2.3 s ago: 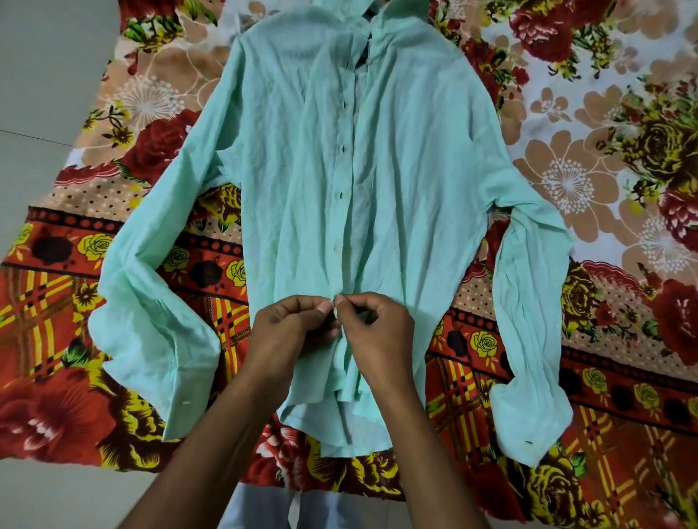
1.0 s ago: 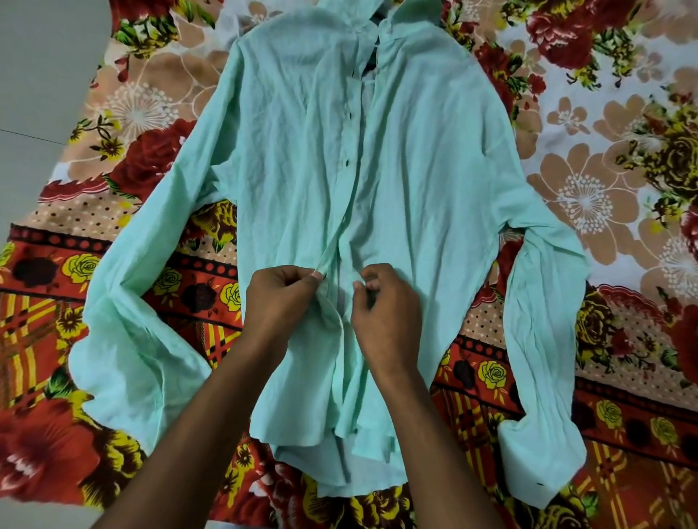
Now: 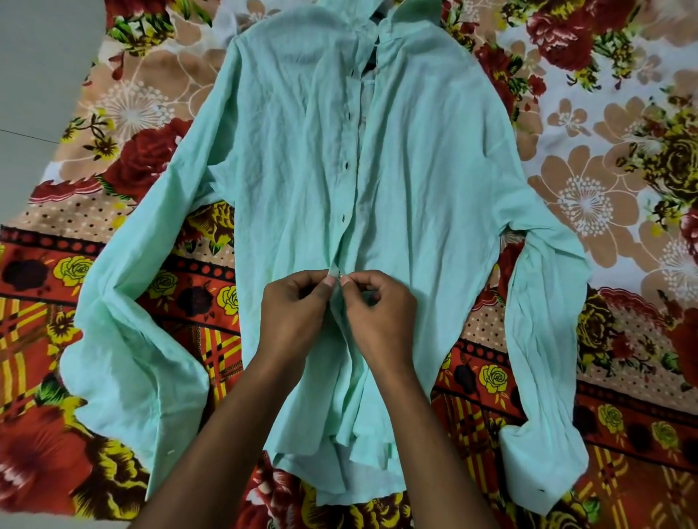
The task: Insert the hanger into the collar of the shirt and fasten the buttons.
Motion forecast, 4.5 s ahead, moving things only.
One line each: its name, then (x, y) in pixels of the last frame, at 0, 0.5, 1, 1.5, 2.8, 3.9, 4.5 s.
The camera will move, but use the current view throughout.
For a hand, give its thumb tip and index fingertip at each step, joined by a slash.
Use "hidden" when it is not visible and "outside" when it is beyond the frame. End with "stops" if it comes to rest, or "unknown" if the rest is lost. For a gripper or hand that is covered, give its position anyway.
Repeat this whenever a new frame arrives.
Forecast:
left hand: (329, 280)/(339, 278) (343, 285)/(336, 285) (335, 280)/(339, 282) (368, 229)/(344, 224) (334, 218)/(339, 225) (348, 221)/(346, 228) (342, 165)/(342, 169)
right hand: (347, 276)/(343, 279) (353, 276)/(341, 281) (353, 278)/(343, 291) (390, 242)/(370, 227) (360, 220)/(356, 220) (358, 210)/(353, 227) (360, 171)/(358, 170)

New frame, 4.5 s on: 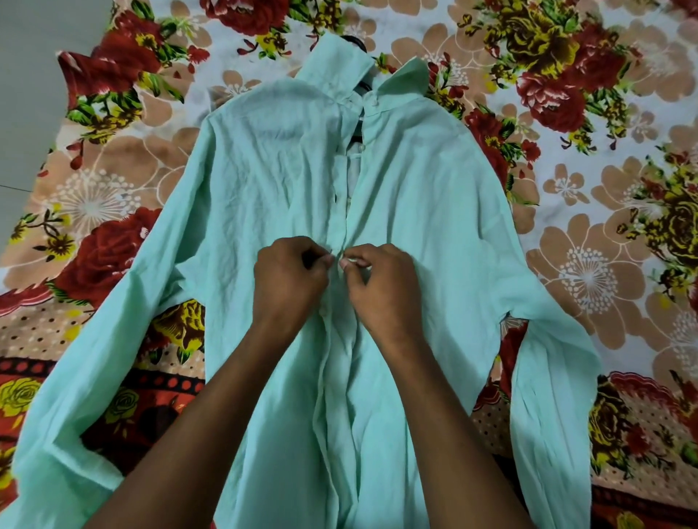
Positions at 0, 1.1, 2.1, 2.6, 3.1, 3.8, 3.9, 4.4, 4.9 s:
left hand: (326, 255)/(326, 258) (320, 252)/(335, 246) (342, 195)/(330, 199) (319, 193)/(329, 194) (317, 186)/(324, 192) (320, 193)/(331, 193) (329, 194)/(331, 196) (332, 190)/(332, 200) (336, 149)/(333, 152)
right hand: (346, 259)/(344, 256) (338, 244)/(336, 244) (356, 196)/(347, 194) (345, 191)/(352, 195) (350, 184)/(344, 190) (344, 184)/(340, 188) (345, 186)/(338, 188) (344, 196)/(352, 198) (356, 146)/(349, 150)

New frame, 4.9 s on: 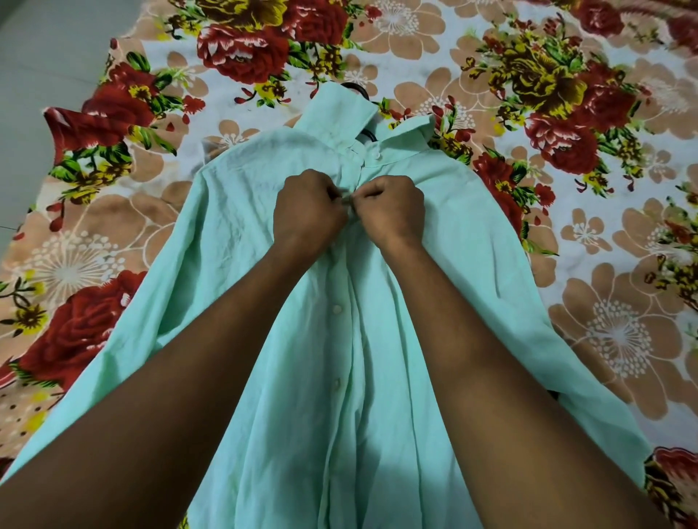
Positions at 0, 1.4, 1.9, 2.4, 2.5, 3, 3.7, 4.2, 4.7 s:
left hand: (337, 201)/(334, 203) (346, 196)/(340, 201) (346, 189)/(333, 198) (363, 164)/(352, 149) (357, 166)/(356, 157) (343, 156)/(321, 139) (350, 153)/(321, 136) (339, 164)/(325, 146) (360, 164)/(327, 151)
right hand: (358, 196)/(351, 201) (356, 184)/(349, 194) (372, 190)/(376, 184) (366, 170)/(370, 167) (367, 171)/(367, 172) (367, 154)/(367, 165) (355, 158)/(358, 161) (360, 162)/(361, 155) (363, 158)/(364, 156)

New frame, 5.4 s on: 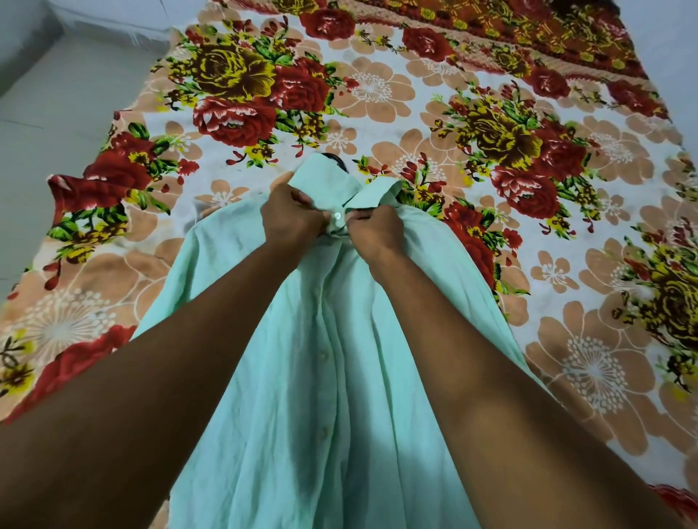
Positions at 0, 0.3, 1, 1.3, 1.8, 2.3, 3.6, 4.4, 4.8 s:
mint green button-up shirt: (335, 428) (329, 496) (329, 496) (313, 510) (326, 500) outside outside outside outside
left hand: (327, 219)/(305, 205) (230, 282)/(220, 269) outside outside outside outside outside outside outside
right hand: (353, 219)/(349, 226) (291, 270)/(293, 263) outside outside outside outside outside outside outside

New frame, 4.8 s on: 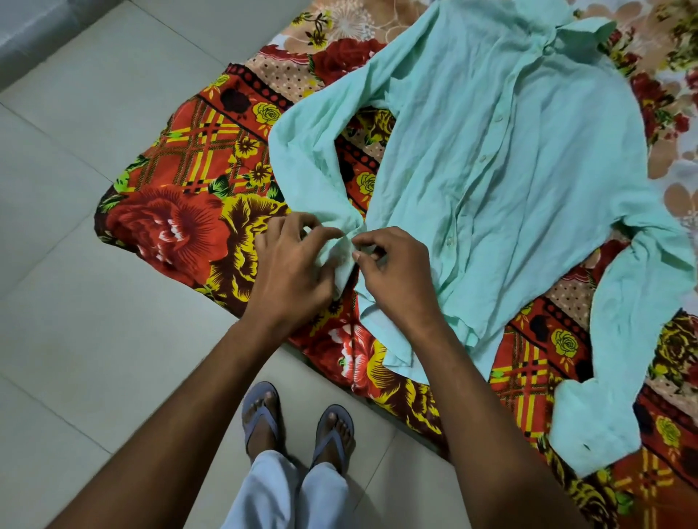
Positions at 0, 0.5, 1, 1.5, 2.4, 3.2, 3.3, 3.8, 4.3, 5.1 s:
mint green button-up shirt: (493, 167) (540, 180) (559, 209) (561, 209) (547, 207) (541, 215) (540, 215) (527, 210) (519, 205) (505, 200)
left hand: (331, 260)/(334, 237) (562, 323)/(553, 305) (578, 410)/(586, 386) (590, 403)/(598, 367) (571, 424)/(586, 403) (604, 445)/(622, 412) (598, 449)/(625, 419) (602, 444)/(611, 415) (594, 447)/(611, 406) (602, 450)/(608, 407)
right hand: (358, 252)/(355, 240) (558, 322)/(553, 304) (609, 418)/(630, 414) (598, 439)/(604, 445) (573, 448)/(585, 452) (612, 451)/(640, 471) (614, 452)/(642, 473) (626, 459)/(646, 464) (607, 458)/(641, 471) (610, 464)/(644, 490)

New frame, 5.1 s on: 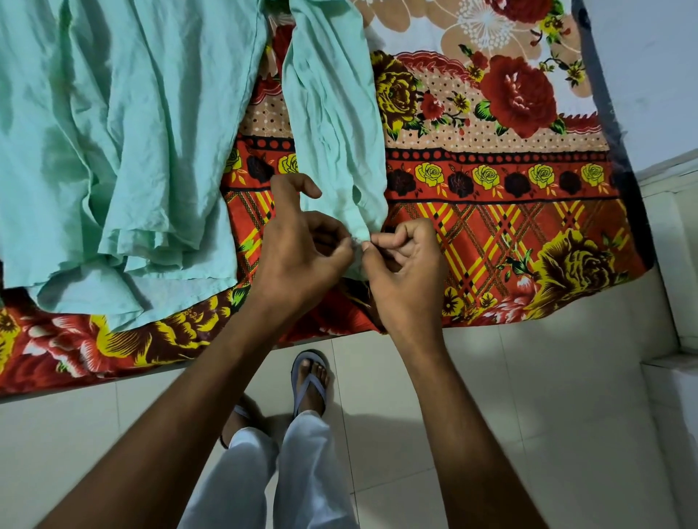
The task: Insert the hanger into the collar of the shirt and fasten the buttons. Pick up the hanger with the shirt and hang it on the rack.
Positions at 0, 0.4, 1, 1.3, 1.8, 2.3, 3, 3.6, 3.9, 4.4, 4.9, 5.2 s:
mint green button-up shirt: (107, 60) (108, 58) (100, 33) (100, 33) (100, 33) (100, 33) (100, 33) (100, 33) (113, 7) (116, 12) outside outside
left hand: (349, 239)/(316, 199) (347, 256)/(340, 239) (308, 177)/(310, 166) (175, 46)/(167, 23) outside outside outside outside outside outside outside outside
right hand: (368, 244)/(391, 244) (364, 256)/(363, 252) (339, 179)/(338, 161) (212, 45)/(207, 18) outside outside outside outside outside outside outside outside

